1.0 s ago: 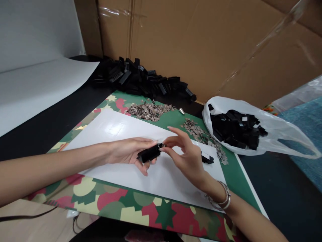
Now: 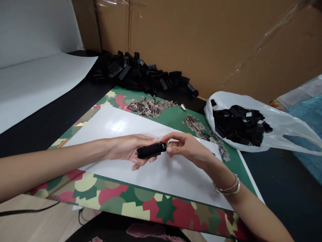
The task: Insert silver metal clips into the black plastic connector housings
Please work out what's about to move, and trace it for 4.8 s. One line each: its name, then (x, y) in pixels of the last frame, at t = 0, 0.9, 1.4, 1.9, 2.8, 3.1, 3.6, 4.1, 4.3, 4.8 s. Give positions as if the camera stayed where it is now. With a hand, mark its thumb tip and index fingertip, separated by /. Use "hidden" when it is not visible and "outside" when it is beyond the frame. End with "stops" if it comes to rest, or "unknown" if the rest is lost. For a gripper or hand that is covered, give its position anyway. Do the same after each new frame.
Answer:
black plastic connector housing: (151, 151) (150, 154) (151, 155) (153, 149) (153, 154) (153, 154) (169, 142) (267, 122) hidden hidden
black plastic connector housing: (207, 151) (207, 151) (207, 151) (207, 151) (207, 151) (207, 151) (207, 151) (207, 151) (207, 151) (182, 149)
left hand: (161, 139)/(161, 153) (164, 151)/(159, 161) (164, 156)/(158, 161) (166, 149)/(162, 148) (160, 158)/(161, 147) (160, 156)/(159, 146) (164, 146)/(161, 126) (159, 150)/(163, 130) (157, 152)/(163, 137) (166, 159)/(169, 148)
right hand: (165, 150)/(162, 143) (161, 158)/(155, 149) (161, 161)/(156, 152) (162, 158)/(160, 144) (164, 163)/(165, 137) (166, 159)/(170, 140) (186, 150)/(186, 127) (275, 124)/(273, 119) (261, 124)/(254, 119) (182, 155)/(180, 148)

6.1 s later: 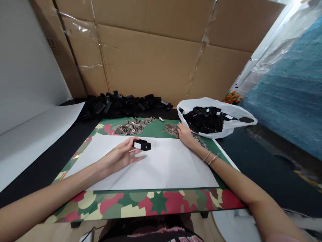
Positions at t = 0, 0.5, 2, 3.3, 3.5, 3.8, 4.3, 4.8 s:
black plastic connector housing: (142, 145) (137, 149) (148, 151) (153, 153) (150, 157) (149, 159) stops
small silver metal clip: hidden hidden (161, 144) (162, 151) (159, 156) (158, 158) hidden hidden
left hand: (136, 141)/(141, 140) (135, 142)/(143, 141) (148, 160)/(153, 148) (155, 159)/(156, 146) (155, 155)/(159, 156) (158, 158)/(159, 166) stops
right hand: (175, 130)/(175, 125) (176, 130)/(176, 127) (164, 143)/(165, 146) (160, 157)/(158, 152) (158, 161)/(157, 156) (156, 164)/(156, 159) stops

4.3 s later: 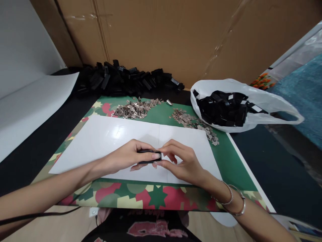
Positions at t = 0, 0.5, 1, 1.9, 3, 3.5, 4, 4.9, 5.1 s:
black plastic connector housing: (149, 157) (149, 158) (150, 159) (150, 159) (152, 162) (153, 162) (151, 147) (138, 147) (138, 146)
left hand: (161, 156)/(160, 163) (161, 158)/(161, 163) (161, 158)/(159, 162) (162, 159)/(157, 165) (160, 166)/(156, 165) (157, 165)/(156, 162) (152, 141)/(152, 143) (142, 133)/(150, 140) (143, 134)/(151, 142)
right hand: (157, 162)/(157, 156) (158, 163)/(157, 156) (160, 163)/(162, 153) (163, 146)/(159, 156) (157, 166)/(166, 166) (163, 164)/(166, 164) (163, 121)/(161, 124) (148, 114)/(151, 114) (154, 115)/(158, 117)

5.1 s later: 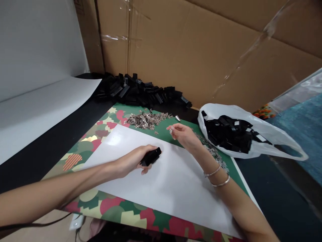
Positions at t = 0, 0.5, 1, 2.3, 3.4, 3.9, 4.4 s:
black plastic connector housing: (151, 157) (150, 148) (155, 164) (155, 164) (157, 168) (156, 164) (154, 165)
small silver metal clip: hidden (170, 147) (168, 155) (167, 160) hidden hidden hidden
left hand: (158, 146)/(163, 154) (154, 139)/(157, 141) (163, 152)/(169, 159) (166, 153)/(168, 169) (171, 166)/(165, 174) (169, 164)/(167, 153) (165, 164)/(161, 161)
right hand: (170, 128)/(171, 131) (173, 150)/(171, 147) (171, 155)/(169, 160) (166, 168)/(162, 157) (163, 171)/(160, 163) (163, 173)/(163, 162) (174, 160)/(175, 147)

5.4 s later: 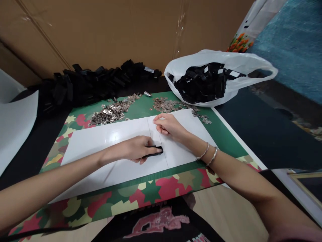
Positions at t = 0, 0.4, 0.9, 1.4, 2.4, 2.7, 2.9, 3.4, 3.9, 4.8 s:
black plastic connector housing: (153, 151) (151, 151) (142, 170) (139, 139) (135, 134) (130, 137) (132, 141) (140, 146) (141, 146) (143, 145)
conical metal finger cap: (147, 94) (147, 94) (147, 94) (147, 94) (147, 94) (149, 107) (151, 118) (154, 142) (154, 142) (156, 139)
left hand: (165, 151)/(151, 153) (164, 153)/(148, 155) (155, 166)/(143, 170) (146, 137)/(144, 139) (141, 131)/(139, 136) (136, 131)/(137, 138) (138, 135)/(141, 140) (146, 144)/(150, 146) (148, 144)/(151, 144) (149, 144)/(150, 144)
right hand: (155, 123)/(156, 120) (155, 124)/(156, 121) (155, 124)/(155, 120) (147, 121)/(147, 132) (140, 100)/(141, 95) (137, 92)/(138, 91) (145, 113)/(144, 118) (145, 142)/(147, 134) (145, 149)/(151, 132) (148, 145)/(152, 132)

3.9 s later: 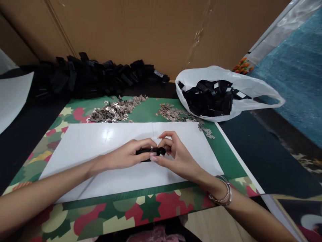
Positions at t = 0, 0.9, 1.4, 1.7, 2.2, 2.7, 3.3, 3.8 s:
black plastic connector housing: (147, 154) (150, 153) (150, 151) (145, 145) (133, 139) (125, 150) (124, 159) (157, 131)
conical metal finger cap: (162, 151) (164, 149) (164, 147) (167, 135) (156, 118) (140, 92) stops
left hand: (155, 153)/(157, 153) (156, 153)/(156, 152) (155, 151)/(156, 150) (154, 140)/(155, 144) (139, 136)/(148, 140) (134, 145)/(131, 163) (134, 151)/(121, 169) (139, 129)/(152, 153)
right hand: (153, 159)/(161, 141) (155, 154)/(161, 141) (156, 152)/(161, 140) (158, 144)/(162, 129) (146, 95)/(145, 93) (134, 162)/(119, 133) (130, 175)/(118, 153) (163, 137)/(157, 118)

